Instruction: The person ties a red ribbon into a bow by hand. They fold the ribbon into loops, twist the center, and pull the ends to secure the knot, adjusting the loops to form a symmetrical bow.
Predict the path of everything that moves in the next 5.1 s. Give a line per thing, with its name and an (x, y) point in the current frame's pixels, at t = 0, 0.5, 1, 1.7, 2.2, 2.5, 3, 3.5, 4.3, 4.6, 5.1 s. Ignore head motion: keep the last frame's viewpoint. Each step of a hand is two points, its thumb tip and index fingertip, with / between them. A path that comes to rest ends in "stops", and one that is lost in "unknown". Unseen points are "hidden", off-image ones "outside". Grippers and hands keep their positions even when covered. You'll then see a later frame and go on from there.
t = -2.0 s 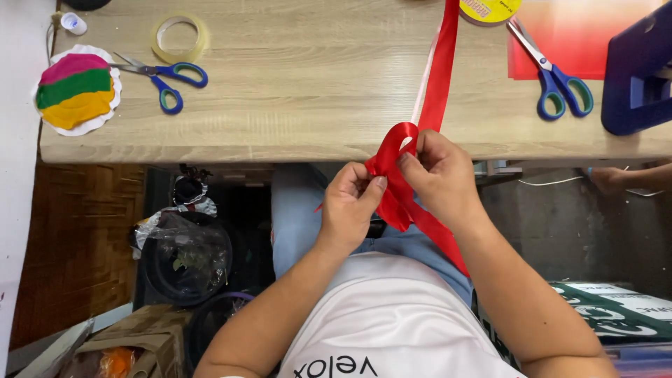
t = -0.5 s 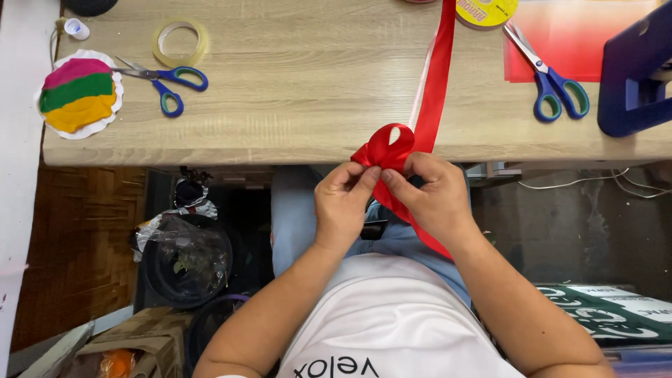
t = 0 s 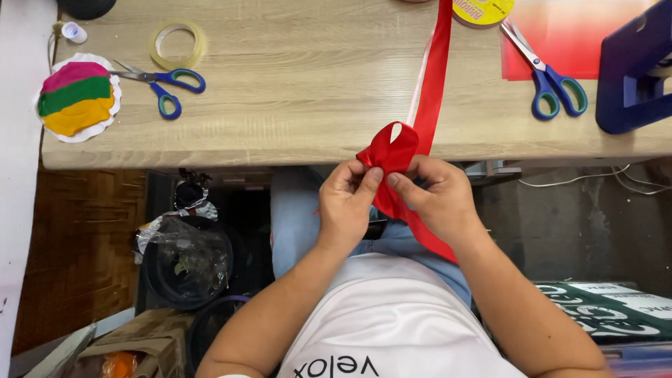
red satin ribbon bow: (390, 164) (395, 174) (393, 173) (397, 174) (398, 176) (401, 174) (400, 169) (398, 168) (395, 166) (390, 164) (392, 168)
left hand: (379, 169)/(375, 176) (389, 179)/(382, 183) (387, 179)/(383, 185) (391, 184)/(386, 190) (390, 176)/(390, 184) (391, 179)/(390, 185) (391, 175)/(392, 182) (388, 174)/(388, 178) (390, 169)/(381, 176) (371, 166)/(370, 171) (380, 173)/(377, 177)
right hand: (389, 177)/(395, 181) (393, 181)/(400, 177) (392, 182)/(402, 182) (395, 184)/(404, 181) (397, 188)/(402, 185) (398, 185)/(405, 181) (398, 178)/(410, 176) (398, 176)/(408, 171) (404, 181)/(403, 174) (398, 208)/(387, 176) (404, 209)/(394, 178)

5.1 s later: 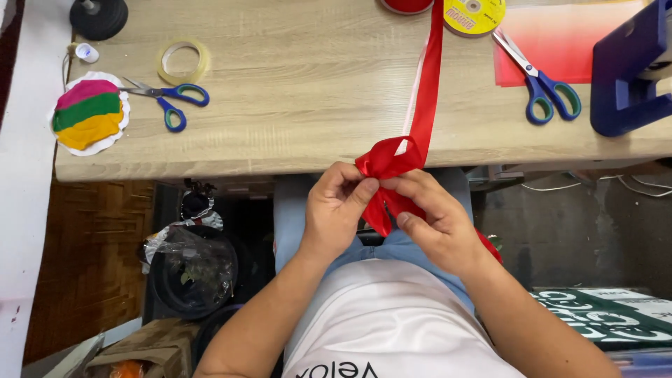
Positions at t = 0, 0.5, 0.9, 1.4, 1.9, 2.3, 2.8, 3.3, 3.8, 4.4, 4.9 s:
red satin ribbon bow: (385, 174) (396, 182) (389, 177) (396, 187) (384, 189) (387, 191) (382, 183) (369, 172) (377, 170) (365, 174) (310, 172)
left hand: (373, 179)/(371, 183) (391, 188)/(383, 187) (378, 178)/(371, 182) (381, 188)/(372, 182) (376, 188)/(379, 192) (381, 184)/(384, 188) (376, 170)/(377, 173) (362, 165)/(366, 167) (372, 162)/(373, 164) (359, 168)/(361, 169) (299, 159)/(310, 156)
right hand: (398, 214)/(386, 184) (402, 215)/(403, 189) (399, 211)/(391, 185) (415, 191)/(414, 194) (414, 160)/(394, 148) (405, 161)/(393, 148) (398, 205)/(396, 199) (389, 199)/(387, 190) (367, 207)/(369, 204) (385, 211)/(390, 202) (466, 267)/(454, 265)

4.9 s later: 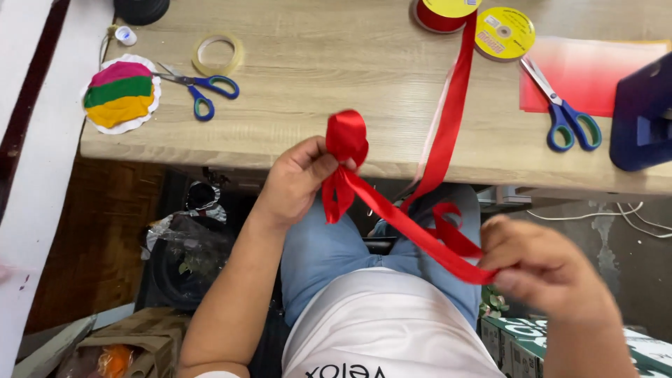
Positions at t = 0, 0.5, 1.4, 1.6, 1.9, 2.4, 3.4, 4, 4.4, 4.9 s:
red satin ribbon bow: (346, 171) (415, 197) (415, 196) (414, 194) (417, 194) (426, 199) (416, 182) (410, 179) (410, 180) (416, 188)
left hand: (335, 158)/(344, 157) (400, 185)/(407, 182) (400, 184)/(399, 189) (402, 183)/(401, 189) (407, 184)/(406, 187) (419, 189)/(419, 188) (405, 177)/(405, 182) (402, 176)/(401, 180) (405, 178)/(401, 181) (413, 191)/(408, 194)
right hand: (496, 279)/(483, 276) (419, 192)/(439, 159) (428, 206)/(427, 206) (428, 221)/(428, 223) (431, 207)/(426, 198) (431, 187)/(417, 176) (417, 183)/(423, 182) (410, 187)/(421, 183) (415, 196)/(420, 191) (416, 195)/(424, 193)

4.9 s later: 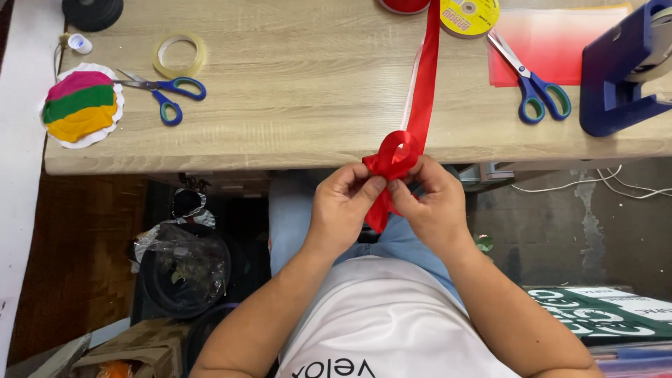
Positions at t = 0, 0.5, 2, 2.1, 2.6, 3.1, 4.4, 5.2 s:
left hand: (386, 176)/(381, 180) (382, 175)/(385, 181) (388, 181)/(386, 184) (387, 181)/(386, 184) (392, 177)/(388, 182) (368, 165)/(372, 171) (391, 186)/(385, 181) (368, 164)/(369, 161)
right hand: (389, 180)/(398, 177) (393, 183)/(400, 182) (397, 184)/(408, 184) (398, 183)/(409, 180) (400, 178)/(408, 179) (393, 206)/(384, 178) (404, 209)/(392, 187) (440, 216)/(429, 178)

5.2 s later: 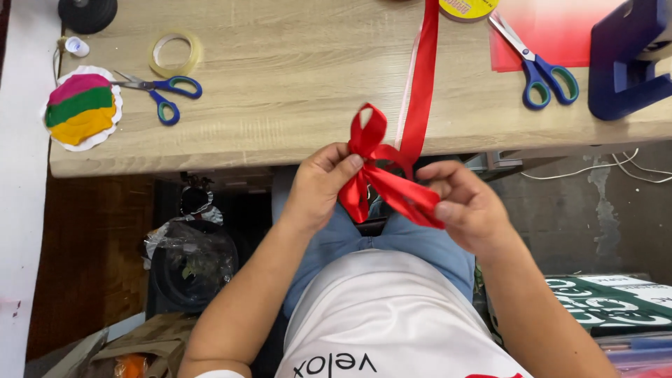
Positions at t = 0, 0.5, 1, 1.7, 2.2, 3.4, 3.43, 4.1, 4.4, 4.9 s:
red satin ribbon bow: (371, 170) (370, 169) (377, 188) (367, 191) (376, 174) (380, 177) (380, 177) (382, 160) stops
left hand: (361, 159)/(363, 155) (362, 158)/(366, 155) (367, 176)/(368, 173) (354, 189)/(354, 195) (362, 163)/(366, 163) (367, 170)/(370, 167) (367, 169)/(370, 167) (369, 162)/(370, 162) (365, 163)/(365, 165) (367, 165)/(369, 168)
right hand: (436, 209)/(426, 170) (429, 221)/(400, 194) (407, 189)/(407, 187) (533, 138)/(525, 153) (409, 141)/(421, 148) (469, 137)/(439, 143) (469, 136)/(439, 142) (375, 169)/(377, 162) (385, 170)/(386, 168) (384, 174)/(393, 179)

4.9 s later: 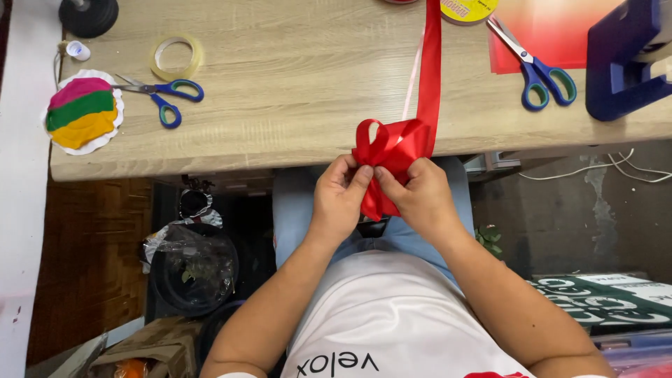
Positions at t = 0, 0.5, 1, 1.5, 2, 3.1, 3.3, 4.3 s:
red satin ribbon bow: (384, 161) (383, 160) (379, 154) (382, 157) (387, 164) (397, 171) stops
left hand: (370, 165)/(372, 169) (367, 165)/(364, 170) (368, 161)/(363, 167) (373, 172)/(365, 177) (375, 167)/(371, 172) (385, 174)/(382, 180) stops
right hand: (386, 175)/(395, 180) (384, 165)/(387, 163) (379, 169)/(387, 169) (382, 174)/(382, 165) (387, 175)/(393, 173) (398, 187)/(403, 169) (396, 184)/(404, 176) (401, 189)/(401, 174)

